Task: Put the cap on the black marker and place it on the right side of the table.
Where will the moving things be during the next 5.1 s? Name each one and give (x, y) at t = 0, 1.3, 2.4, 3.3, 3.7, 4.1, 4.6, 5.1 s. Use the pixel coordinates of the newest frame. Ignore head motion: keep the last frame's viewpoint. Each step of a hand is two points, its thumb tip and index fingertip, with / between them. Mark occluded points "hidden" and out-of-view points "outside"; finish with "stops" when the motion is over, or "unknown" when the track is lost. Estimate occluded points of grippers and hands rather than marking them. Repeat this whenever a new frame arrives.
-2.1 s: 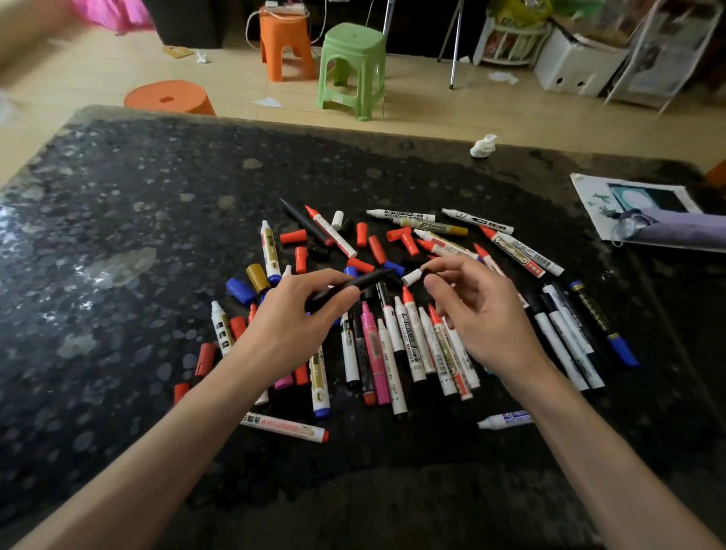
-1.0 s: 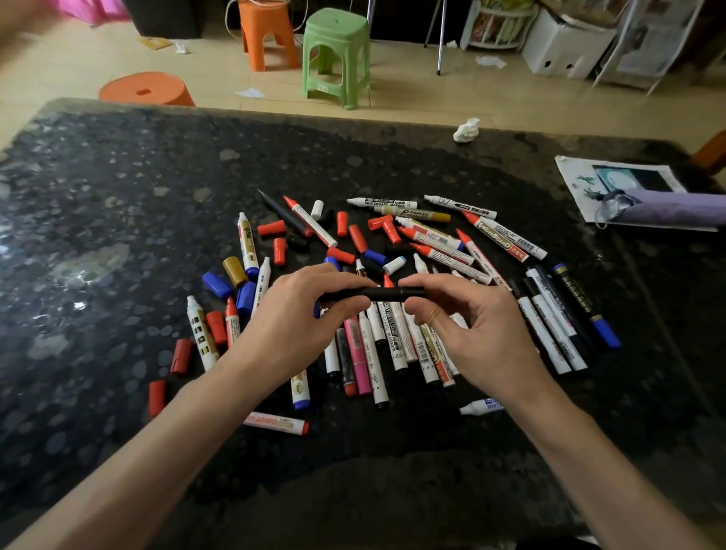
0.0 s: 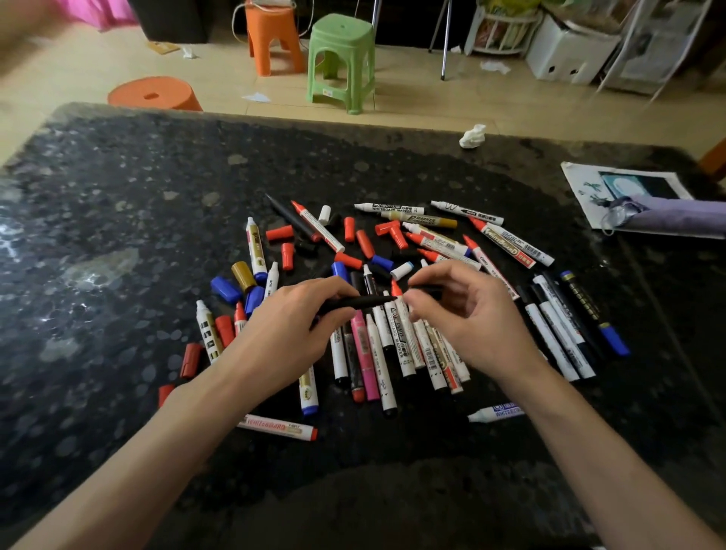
black marker: (352, 303) (323, 291) (350, 287) (293, 276) (289, 276) (295, 275) (318, 273) (326, 273)
black cap: hidden hidden hidden hidden (352, 286) (356, 256) (372, 257) (370, 265)
left hand: (352, 308)/(361, 301) (326, 292)/(332, 283) (349, 288)/(366, 272) (289, 276)/(295, 266) (286, 276)/(292, 264) (296, 276)/(303, 266) (312, 277)/(321, 267) (323, 276)/(337, 263)
right hand: (411, 297)/(410, 286) (390, 278)/(388, 261) (390, 297)/(388, 276) (359, 282)/(352, 261) (351, 288)/(355, 272) (364, 259)/(361, 242) (377, 266)/(377, 246) (371, 275)/(370, 254)

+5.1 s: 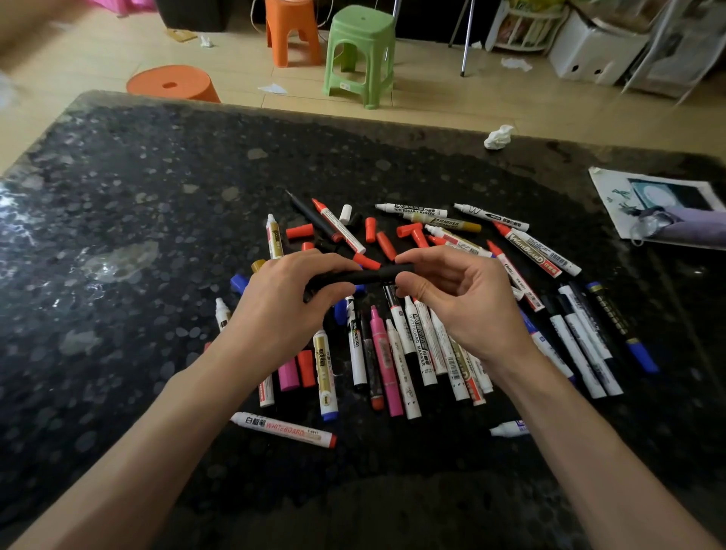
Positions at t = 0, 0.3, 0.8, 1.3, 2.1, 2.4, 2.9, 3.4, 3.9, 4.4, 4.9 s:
black marker: (352, 278) (354, 279) (358, 287) (396, 316) (629, 332) (597, 324) hidden hidden hidden hidden hidden
black cap: (398, 271) (400, 272) (402, 280) (430, 310) hidden hidden hidden hidden hidden hidden hidden
white marker with black cap: (573, 348) (573, 348) (573, 348) (573, 348) (573, 348) (573, 348) (585, 322) (583, 327) hidden hidden hidden
white marker with white cap: (585, 322) (585, 322) (585, 322) (585, 322) (585, 322) (585, 322) (600, 302) (610, 309) hidden hidden hidden
dark marker with blue cap: (623, 327) (623, 327) (623, 327) (623, 327) (623, 327) (623, 327) (624, 298) (628, 300) (646, 334) stops
left hand: (349, 281)/(363, 268) (348, 280)/(366, 263) (350, 287)/(371, 278) (389, 315)/(406, 297) (452, 322)/(465, 300) (431, 316)/(443, 297) (426, 313)/(440, 294) (440, 321)/(449, 296) (418, 313)/(428, 289) (382, 300)/(394, 280) (343, 288)/(358, 274)
right hand: (399, 282)/(399, 260) (399, 283)/(400, 261) (400, 291)/(397, 272) (410, 317)/(406, 304) (593, 343)/(612, 342) (580, 335)/(588, 331) (586, 327)/(603, 291) (590, 329)/(608, 295) (534, 300)/(542, 289) (528, 308)/(532, 297) (535, 307)/(548, 304)

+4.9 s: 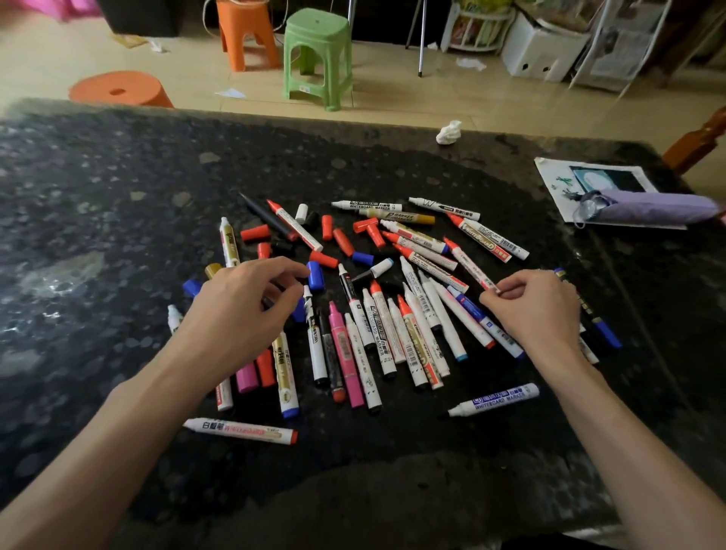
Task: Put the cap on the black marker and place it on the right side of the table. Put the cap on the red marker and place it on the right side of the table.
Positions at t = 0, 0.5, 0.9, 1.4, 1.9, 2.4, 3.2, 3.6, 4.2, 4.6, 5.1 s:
red-tipped white marker: (471, 266) (283, 253) (285, 256) (281, 254) (284, 253) (304, 276) (315, 289) (298, 269) (251, 262) (248, 264) (217, 258)
red cap: (375, 236) (375, 236) (382, 230) (391, 232) (376, 237) (380, 265) (356, 285) (395, 263) (359, 242) stops
left hand: (295, 284)/(310, 269) (302, 251)/(320, 273) (291, 251)/(284, 288) (279, 245)/(295, 264) (283, 247)/(295, 268) (301, 276)/(317, 268) (318, 280)/(329, 284) (300, 261)/(311, 268) (251, 254)/(253, 261) (249, 258)/(255, 255) (208, 256)/(217, 251)
right hand: (487, 291)/(499, 287) (321, 303)/(317, 298) (372, 230)/(385, 229) (379, 235)/(382, 227) (367, 234)/(374, 228) (378, 269)/(357, 250) (354, 290)/(350, 274) (392, 269)/(389, 255) (362, 237)/(363, 233) (337, 226)/(351, 227) (328, 234)/(337, 226)

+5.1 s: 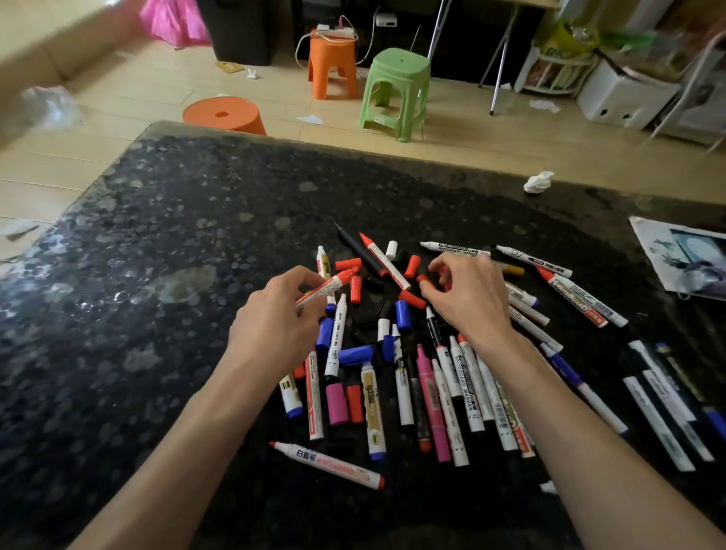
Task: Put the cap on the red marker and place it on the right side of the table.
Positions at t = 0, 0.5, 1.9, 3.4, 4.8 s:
red-tipped white marker: (324, 290) (305, 284) (393, 334) (241, 312) (287, 342)
red cap: (355, 289) (357, 288) (441, 338) (438, 310) (438, 310)
red cap: hidden (294, 362) (294, 362) (294, 362) (364, 345)
left hand: (321, 290)/(328, 284) (297, 286)/(306, 277) (394, 334)/(413, 327) (252, 327)/(263, 301) (298, 344)/(311, 335)
right hand: (420, 276)/(429, 269) (348, 298)/(356, 272) (439, 345)/(437, 322) (336, 331)/(341, 302) (369, 350)/(362, 331)

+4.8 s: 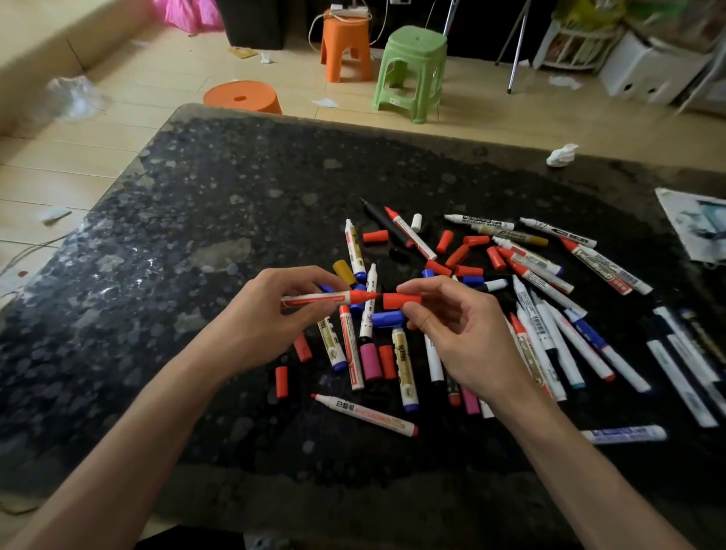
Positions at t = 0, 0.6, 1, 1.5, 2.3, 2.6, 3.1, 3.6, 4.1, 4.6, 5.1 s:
red-tipped white marker: (329, 298) (339, 307) (340, 309) (328, 296) (334, 302) (335, 304) (347, 310) (315, 299) (290, 282) (301, 292) (330, 294)
red cap: (402, 301) (384, 309) (384, 309) (399, 334) (407, 319) (405, 304) (390, 312) (391, 333) (392, 346) stops
red cap: (281, 382) (281, 382) (281, 382) (281, 382) (281, 382) (281, 382) (281, 382) (281, 382) (281, 382) (367, 311) (403, 294)
left hand: (340, 300)/(351, 293) (349, 309)/(366, 302) (349, 311)/(366, 304) (339, 294)/(349, 286) (343, 303)/(354, 297) (348, 303)/(358, 298) (360, 309)/(374, 304) (325, 295)/(333, 292) (298, 280)/(309, 271) (311, 294)/(321, 282) (346, 305)/(346, 290)
right hand: (405, 307)/(398, 289) (380, 316)/(378, 299) (384, 315)/(380, 297) (392, 343)/(391, 320) (402, 327)/(390, 299) (406, 314)/(399, 294) (389, 320)/(380, 300) (387, 340)/(399, 336) (270, 402)/(283, 353) (361, 322)/(360, 290) (402, 303)/(397, 280)

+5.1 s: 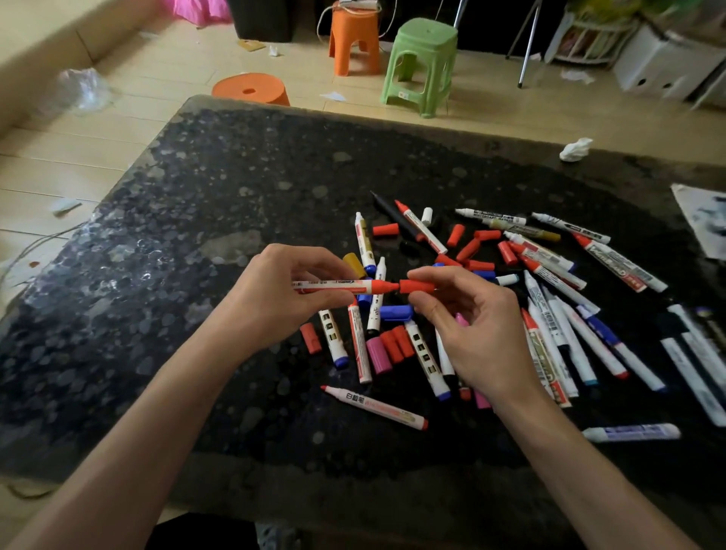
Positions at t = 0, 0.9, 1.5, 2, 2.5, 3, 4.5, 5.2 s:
red-tipped white marker: (343, 286) (355, 297) (313, 285) (307, 276) (316, 272) (416, 288) (441, 275) (416, 253)
red cap: (416, 287) (407, 299) (404, 350) (404, 345) (403, 340) stops
dark red cap: (311, 338) (311, 338) (311, 338) (311, 338) (346, 313) (493, 295) (536, 321) (468, 304)
left hand: (358, 297)/(359, 282) (366, 301)/(373, 295) (322, 287)/(325, 283) (313, 275)/(314, 272) (325, 275)/(326, 268) (424, 298)/(433, 289) (453, 272)/(449, 278) (426, 248)/(423, 251)
right hand: (415, 296)/(410, 273) (405, 305)/(401, 284) (397, 358)/(389, 340) (331, 351)/(339, 325) (336, 318)/(350, 314) (492, 302)/(492, 279) (518, 323)/(517, 304) (472, 274)/(475, 258)

